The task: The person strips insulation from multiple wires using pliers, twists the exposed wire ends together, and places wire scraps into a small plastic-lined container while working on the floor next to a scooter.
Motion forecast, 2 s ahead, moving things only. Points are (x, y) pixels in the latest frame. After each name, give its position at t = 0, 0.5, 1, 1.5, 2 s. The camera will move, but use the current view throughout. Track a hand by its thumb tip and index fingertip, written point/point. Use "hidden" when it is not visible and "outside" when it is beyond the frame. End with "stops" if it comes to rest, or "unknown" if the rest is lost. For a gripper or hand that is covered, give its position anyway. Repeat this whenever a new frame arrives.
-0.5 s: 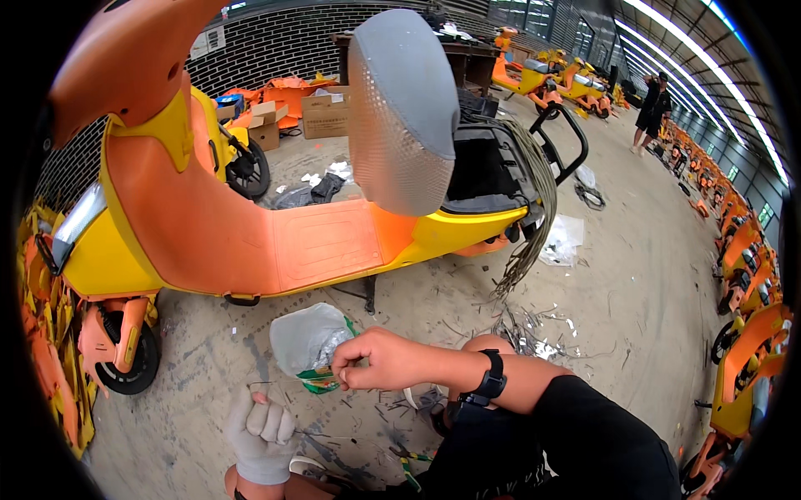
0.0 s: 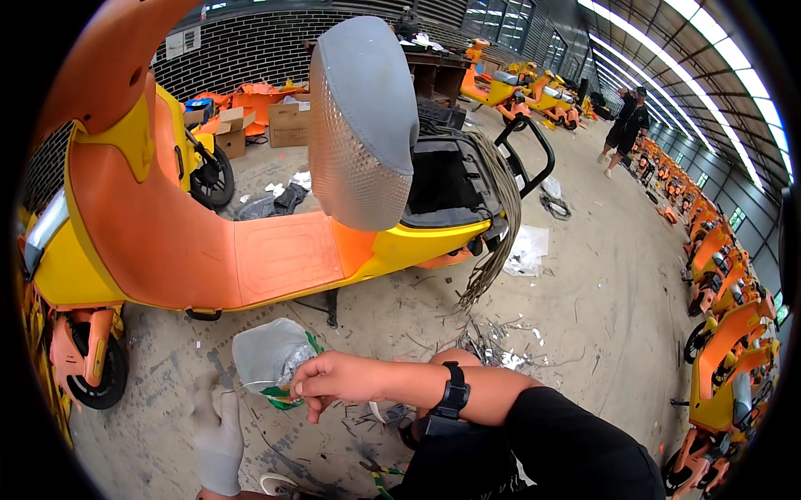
short thin wire: (267, 384) (274, 394) (296, 408) (317, 403) (339, 396)
left hand: (217, 393)/(214, 381) (279, 402)/(293, 401) (301, 421)/(315, 431) (308, 414)/(320, 415) (317, 419)/(331, 421)
right hand: (299, 388)/(299, 399) (292, 414)/(291, 411) (283, 377)/(285, 403) (314, 329)/(320, 368) (349, 293)/(356, 329)

